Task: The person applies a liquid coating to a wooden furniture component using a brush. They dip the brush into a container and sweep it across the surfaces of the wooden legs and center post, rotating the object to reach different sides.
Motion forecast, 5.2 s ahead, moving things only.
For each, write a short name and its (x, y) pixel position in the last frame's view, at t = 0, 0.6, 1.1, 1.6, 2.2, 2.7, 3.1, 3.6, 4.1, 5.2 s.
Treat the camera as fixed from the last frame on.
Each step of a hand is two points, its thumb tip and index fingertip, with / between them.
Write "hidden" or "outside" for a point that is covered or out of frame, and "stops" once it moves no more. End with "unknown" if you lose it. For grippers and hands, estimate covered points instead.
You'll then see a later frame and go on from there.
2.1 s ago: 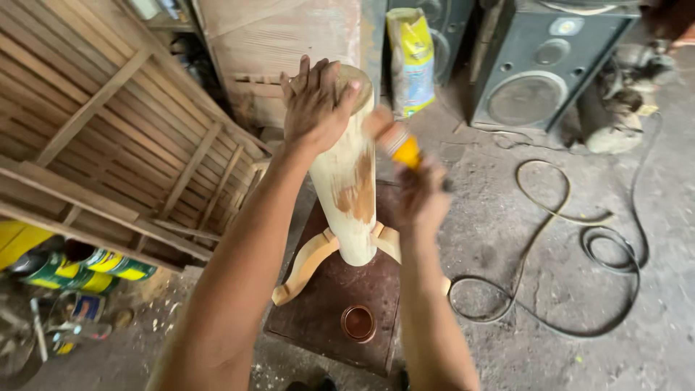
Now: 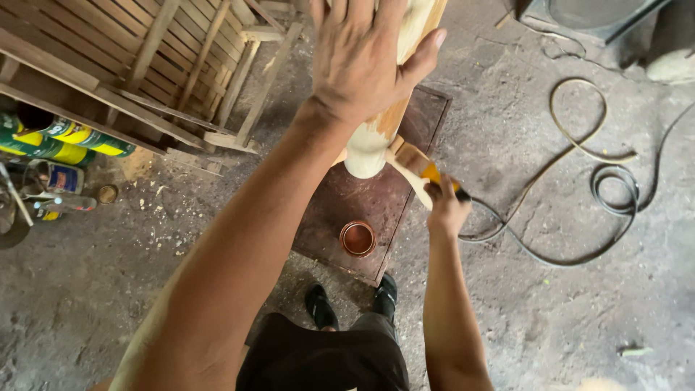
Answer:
paintbrush with yellow and black handle: (430, 173) (419, 155) (433, 174) (439, 192) (454, 201) (461, 204) (465, 213) (475, 212) (468, 211) (485, 234)
right hand: (445, 178)/(442, 177) (426, 152)/(425, 154) (450, 182)/(448, 181) (457, 202)/(455, 202) (464, 207)/(463, 207) (468, 209)/(467, 208) (468, 210)/(467, 211) (479, 211)/(479, 211) (468, 216)/(470, 208) (495, 236)/(494, 236)

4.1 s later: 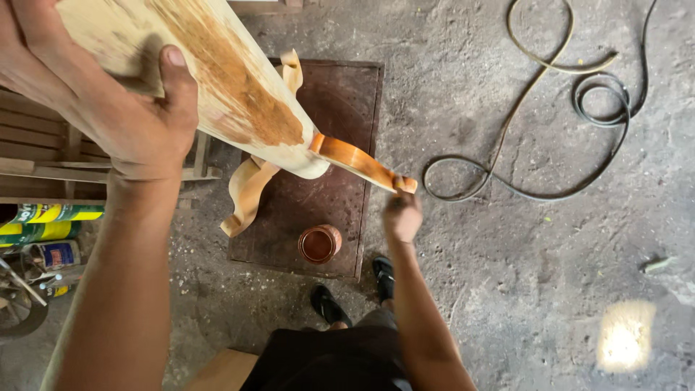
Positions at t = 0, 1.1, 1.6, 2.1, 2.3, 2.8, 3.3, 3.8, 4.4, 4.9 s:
paintbrush with yellow and black handle: (400, 189) (431, 207) (382, 247) (353, 210) (330, 198) (333, 199) (366, 220) (306, 265) (361, 258) (363, 223)
left hand: (169, 81)/outside (151, 82)/(20, 17) (247, 181)/(207, 153) (257, 167)/(241, 142) (258, 170)/(243, 144) stops
right hand: (400, 194)/(402, 185) (441, 207)/(441, 207) (386, 268)/(380, 257) (353, 225)/(349, 227) (338, 220)/(339, 222) (341, 221)/(339, 219) (362, 226)/(366, 228) (311, 269)/(310, 262) (371, 263)/(374, 256) (368, 244)/(362, 243)

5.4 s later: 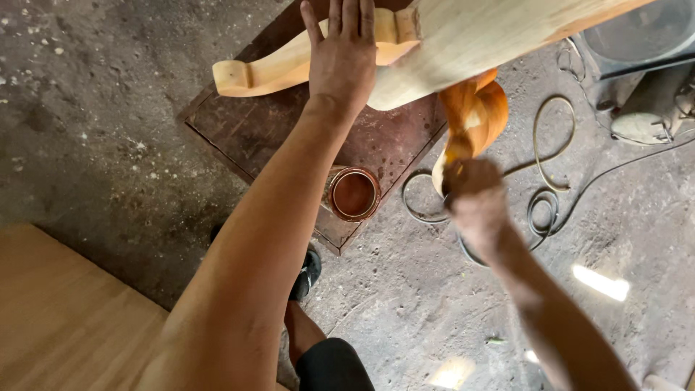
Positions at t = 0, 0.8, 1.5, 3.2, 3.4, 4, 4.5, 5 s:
paintbrush with yellow and black handle: (456, 159) (441, 189) (447, 206) (467, 206) (492, 223) (492, 243) (411, 204) (418, 237)
left hand: (351, 49)/outside (356, 48)/outside (366, 45)/outside unknown
right hand: (448, 176)/(443, 183) (427, 216)/(427, 214) (435, 220)/(434, 222) (467, 239)/(467, 226) (487, 227)/(492, 222) (511, 258)/(507, 251) (411, 209)/(419, 206) (427, 245)/(429, 244)

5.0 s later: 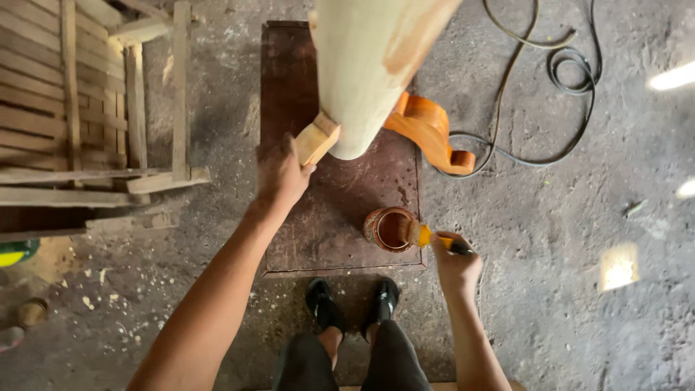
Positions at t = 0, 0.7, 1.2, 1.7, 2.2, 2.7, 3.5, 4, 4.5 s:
paintbrush with yellow and black handle: (426, 236) (437, 155) (433, 113) (453, 101) (429, 51) outside (404, 175) (406, 184) (416, 222)
left hand: (313, 166)/(292, 140) outside outside outside outside outside outside unknown
right hand: (434, 238)/(437, 235) (448, 169)/(445, 160) (441, 127)/(442, 119) (455, 103)/(455, 96) (450, 54)/(444, 53) outside (415, 173)/(415, 167) (413, 186)/(415, 182) (431, 233)/(427, 226)

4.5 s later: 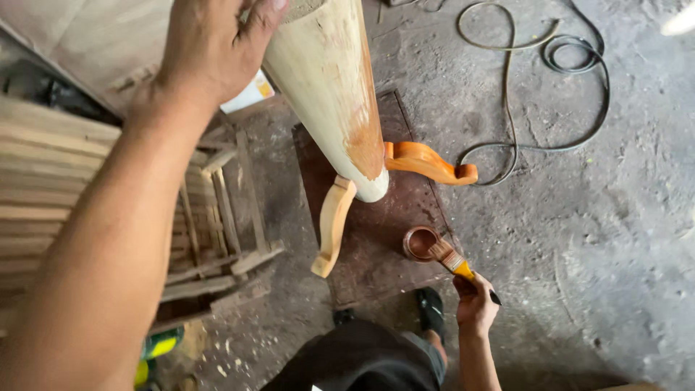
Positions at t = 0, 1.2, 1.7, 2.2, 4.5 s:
paintbrush with yellow and black handle: (462, 268) (308, 202) (261, 181) (271, 168) (451, 283)
left hand: (264, 2)/(264, 0) (188, 2)/(232, 21) (194, 7)/outside outside unknown
right hand: (477, 276)/(473, 269) (315, 216)/(305, 207) (266, 210)/(255, 203) (282, 222)/(262, 206) (465, 289)/(465, 287)

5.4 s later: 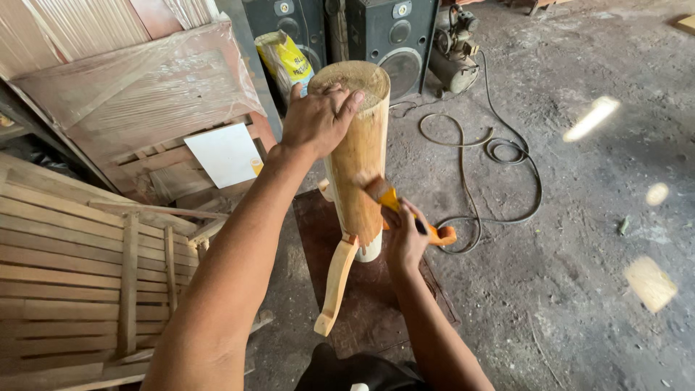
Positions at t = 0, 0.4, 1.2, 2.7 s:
paintbrush with yellow and black handle: (390, 199) (391, 183) (410, 178) (398, 186)
left hand: (356, 92)/(350, 100) (359, 96)/(349, 95) (358, 96)/(344, 91) (346, 102)/(330, 97)
right hand: (410, 202)/(405, 193) (411, 196)/(407, 187) (435, 173)/(426, 172) (417, 183)/(411, 183)

